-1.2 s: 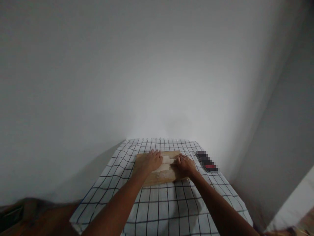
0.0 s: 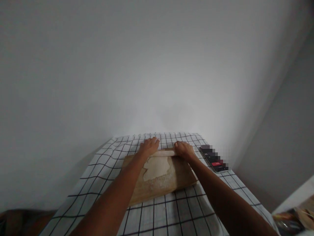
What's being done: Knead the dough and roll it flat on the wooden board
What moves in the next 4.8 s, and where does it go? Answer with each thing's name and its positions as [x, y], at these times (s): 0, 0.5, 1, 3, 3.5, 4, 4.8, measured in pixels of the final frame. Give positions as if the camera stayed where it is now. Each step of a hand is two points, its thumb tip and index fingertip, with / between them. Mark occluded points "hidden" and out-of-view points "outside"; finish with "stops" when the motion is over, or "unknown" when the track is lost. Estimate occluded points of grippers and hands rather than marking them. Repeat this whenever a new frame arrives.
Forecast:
wooden rolling pin: [165, 153] [166, 156] [167, 165] hidden hidden [173, 176] [168, 164]
pale flattened dough: [156, 167] [157, 168] [162, 165] hidden hidden [165, 170] [161, 166]
left hand: [158, 140]/[157, 140] [157, 149]/[156, 146] unknown
right hand: [177, 143]/[177, 146] [178, 149]/[177, 149] [184, 164]/[182, 163] unknown

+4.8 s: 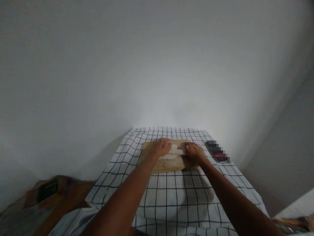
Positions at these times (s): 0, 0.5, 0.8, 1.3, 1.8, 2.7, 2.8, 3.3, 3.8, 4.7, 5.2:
wooden rolling pin: [177, 151] [177, 156] [176, 159] [175, 152] [175, 153] [167, 150] [165, 152] [170, 145] [170, 146] [171, 147] [171, 145]
left hand: [169, 144]/[170, 141] [168, 153]/[171, 148] [168, 156]/[172, 150] [170, 144]/[173, 141] [170, 145]/[172, 142] [157, 145]/[159, 139] [158, 146]/[160, 141] [163, 134]/[162, 136] unknown
right hand: [187, 146]/[185, 145] [187, 153]/[186, 153] [186, 155]/[185, 155] [185, 148]/[184, 150] [184, 150]/[184, 152] [178, 146]/[182, 152] [173, 147]/[175, 149] [179, 137]/[180, 139] [180, 140]/[180, 142] [181, 142]/[180, 143] [178, 140]/[176, 139]

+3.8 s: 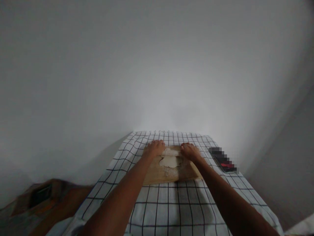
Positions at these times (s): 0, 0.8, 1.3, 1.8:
right hand: [182, 146]/[182, 148] [184, 148]/[183, 150] [181, 146]/[178, 145] [184, 153]/[182, 151]

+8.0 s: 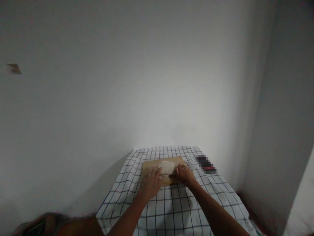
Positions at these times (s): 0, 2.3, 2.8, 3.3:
left hand: [160, 178]/[162, 169] [165, 178]/[164, 172] stops

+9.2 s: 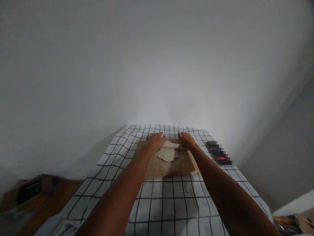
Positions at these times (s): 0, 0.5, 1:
left hand: [165, 136]/[162, 134] [162, 144]/[162, 142] [163, 146]/[163, 142]
right hand: [178, 137]/[179, 135] [182, 145]/[181, 144] [180, 144]/[180, 144]

